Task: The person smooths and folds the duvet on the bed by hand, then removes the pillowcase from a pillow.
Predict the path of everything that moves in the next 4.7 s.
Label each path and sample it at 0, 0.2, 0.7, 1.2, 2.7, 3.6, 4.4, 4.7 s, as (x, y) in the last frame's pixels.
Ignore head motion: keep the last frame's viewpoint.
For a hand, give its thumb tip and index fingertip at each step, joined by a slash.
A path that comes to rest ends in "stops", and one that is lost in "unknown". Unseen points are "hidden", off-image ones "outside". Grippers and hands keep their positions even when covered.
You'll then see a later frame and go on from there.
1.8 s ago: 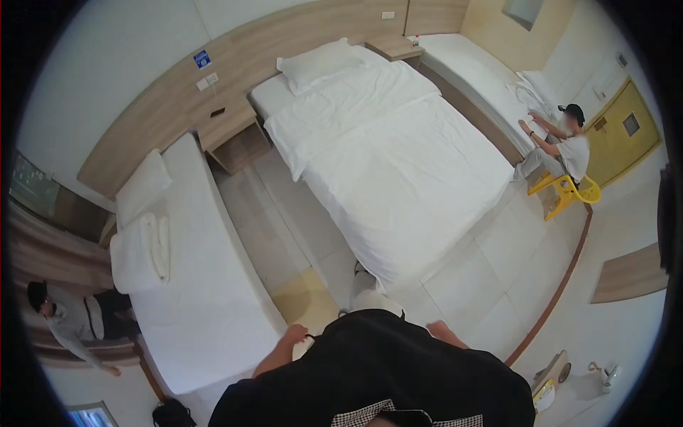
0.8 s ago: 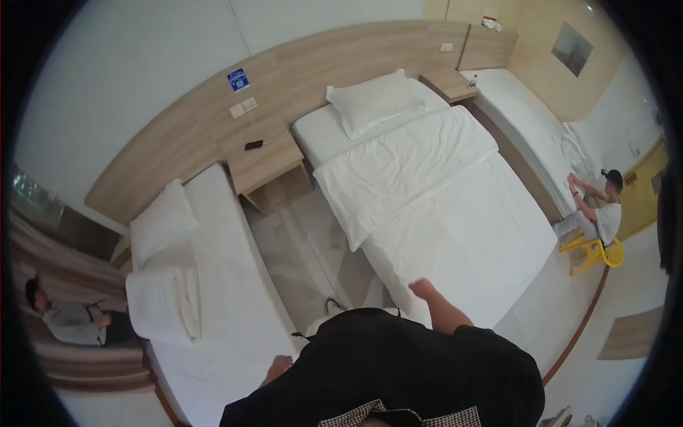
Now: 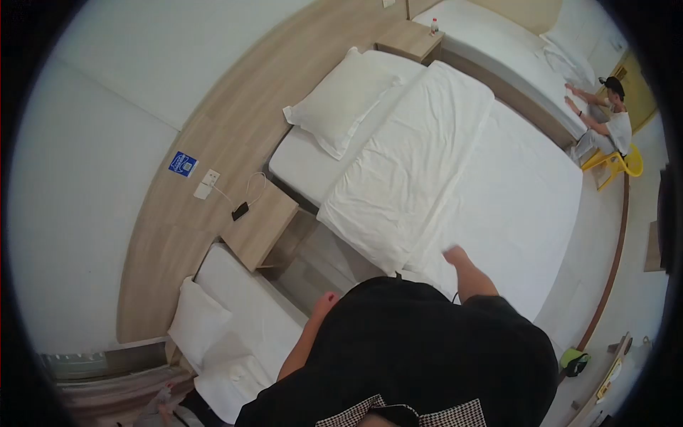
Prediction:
white duvet: (459, 187) (459, 187) (459, 187) (392, 152) (410, 190) (428, 203) (467, 201) (467, 201)
left hand: (336, 297)/(334, 298) (314, 277)/(317, 280) (326, 216)/(322, 217) (334, 194)/(327, 198) (359, 169)/(358, 161) (390, 203)/(394, 189) (311, 243)/(306, 248) (303, 222)/(300, 229)
right hand: (443, 252)/(449, 254) (384, 211)/(389, 214) (412, 262)/(415, 271) (353, 149)/(358, 151) (384, 175)/(388, 167) (402, 202)/(415, 195) (415, 301)/(415, 306) (417, 302)/(413, 308)

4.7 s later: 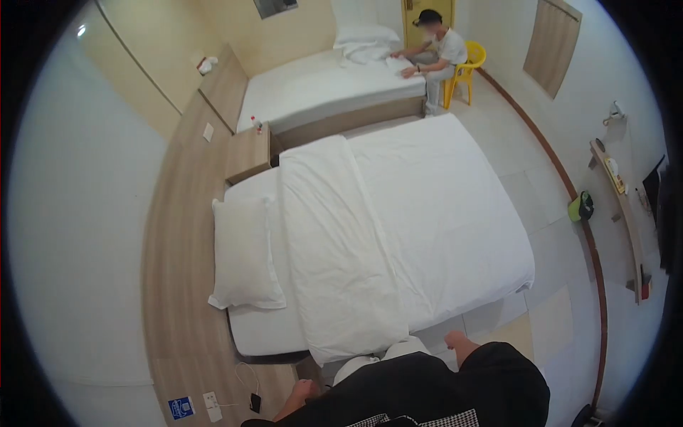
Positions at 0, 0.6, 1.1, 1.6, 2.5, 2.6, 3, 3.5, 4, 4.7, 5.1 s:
left hand: (312, 380)/(315, 386) outside outside unknown
right hand: (445, 340)/(447, 346) (434, 383)/(436, 377) (443, 422)/(446, 420) (466, 404)/(464, 407) (505, 395)/(503, 398) (507, 387)/(506, 390) (559, 344)/(555, 347) (571, 312)/(570, 315) (580, 259)/(578, 262) (582, 274)/(581, 277) (586, 289)/(586, 293)

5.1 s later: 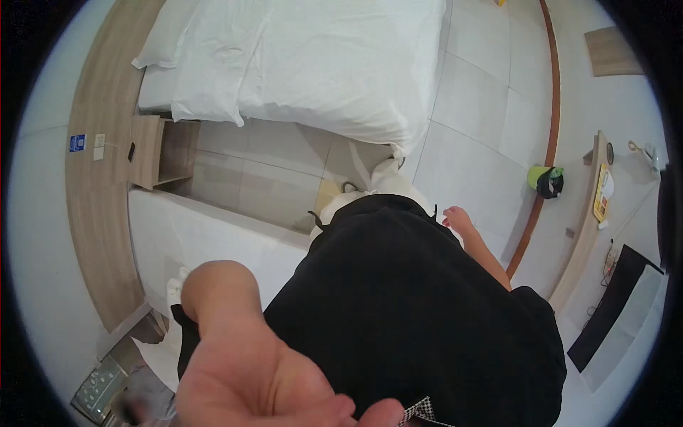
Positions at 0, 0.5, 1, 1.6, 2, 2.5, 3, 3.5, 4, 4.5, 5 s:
left hand: (397, 425)/(407, 416) (286, 274)/(283, 275) (383, 189)/(374, 190) (340, 250)/(342, 257) (342, 230)/(342, 235) (285, 236)/(287, 239) (273, 216)/(275, 220) (271, 237)/(272, 239) (230, 208)/(233, 215) (171, 214)/(178, 222) (156, 216)/(158, 222)
right hand: (446, 211)/(445, 217) (458, 237)/(460, 238) (479, 189)/(478, 192) (494, 188)/(494, 195) (479, 167)/(479, 169) (431, 160)/(436, 163) (417, 167)/(423, 174) (417, 154)/(426, 156) (369, 140)/(376, 146) (191, 78)/(198, 76) (195, 125)/(202, 124)

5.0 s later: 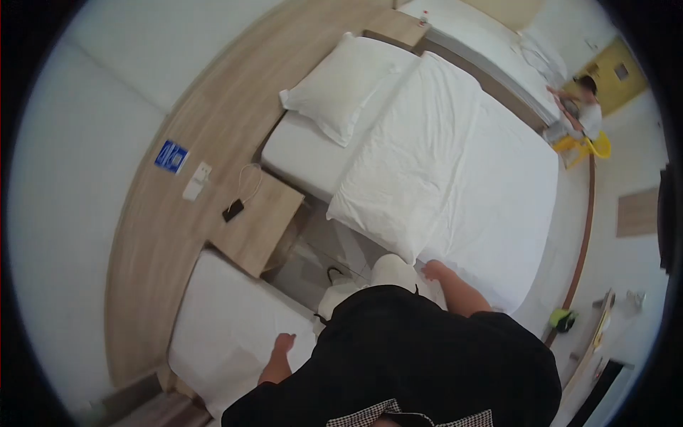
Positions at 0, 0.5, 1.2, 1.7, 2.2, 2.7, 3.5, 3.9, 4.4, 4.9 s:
white duvet: (454, 176) (454, 176) (422, 174) (431, 152) (440, 133) (449, 124) (454, 112) (458, 107) (443, 128) (426, 150)
left hand: (295, 334)/(290, 339) (313, 204)/(312, 208) (388, 173)/(389, 160) (418, 130)/(422, 121) (405, 111)/(405, 101) (406, 111)/(406, 101) (439, 92)/(442, 82) (425, 86)/(424, 78) (393, 135)/(390, 120) (397, 130)/(393, 117)
right hand: (422, 275)/(427, 276) (431, 270)/(432, 277) (406, 173)/(415, 165) (421, 135)/(428, 129) (423, 112)/(430, 105) (458, 115)/(468, 115) (456, 120)/(467, 118) unknown

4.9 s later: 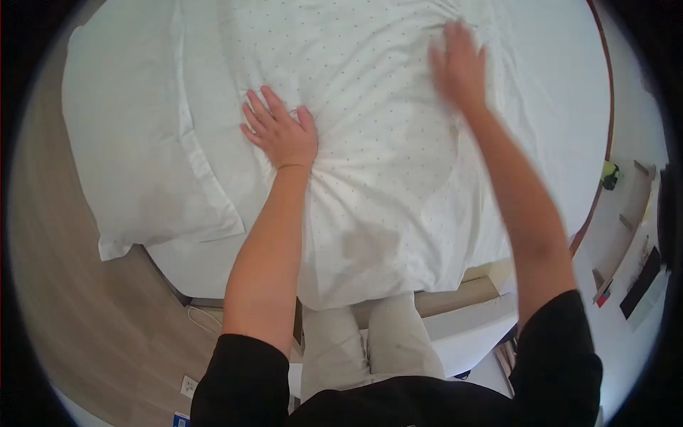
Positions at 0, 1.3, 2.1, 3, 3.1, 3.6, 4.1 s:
white duvet: (416, 128) (582, 222) (566, 152) (570, 61) (567, 52) (561, 26) (557, 42)
left hand: (301, 112)/(262, 93) (395, 289)/(397, 274) (542, 210)/(546, 184) (510, 52)/(490, 35) (506, 53)/(488, 34) (505, 57)/(485, 35) (501, 63)/(484, 41)
right hand: (434, 53)/(449, 29) (510, 346)/(500, 331) (554, 240)/(556, 236) (550, 64)/(551, 41) (541, 32)/(542, 9) unknown

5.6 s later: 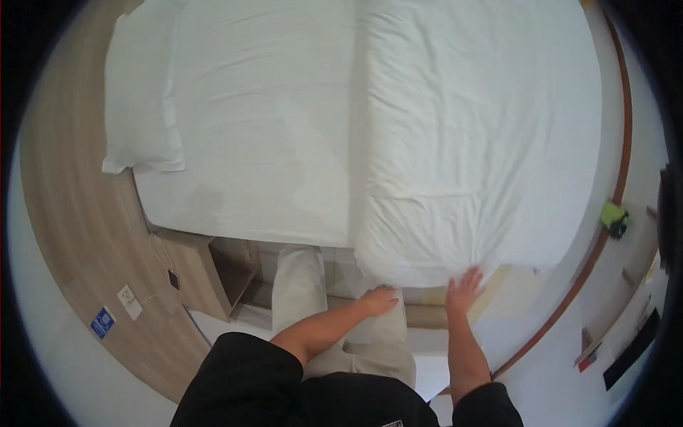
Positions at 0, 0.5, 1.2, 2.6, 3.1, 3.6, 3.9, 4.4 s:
left hand: (393, 303)/(393, 293) (211, 141)/(184, 137) (200, 146)/(183, 140) (204, 146)/(183, 139) (205, 145)/(184, 139) (206, 147)/(184, 140) (202, 148)/(182, 141) (138, 144)/(152, 141)
right hand: (456, 279)/(476, 267) (308, 145)/(299, 120) (256, 263)/(255, 252) (279, 153)/(281, 119) (230, 174)/(222, 163) (214, 233)/(218, 206) (219, 248)/(233, 249) (262, 193)/(276, 213)

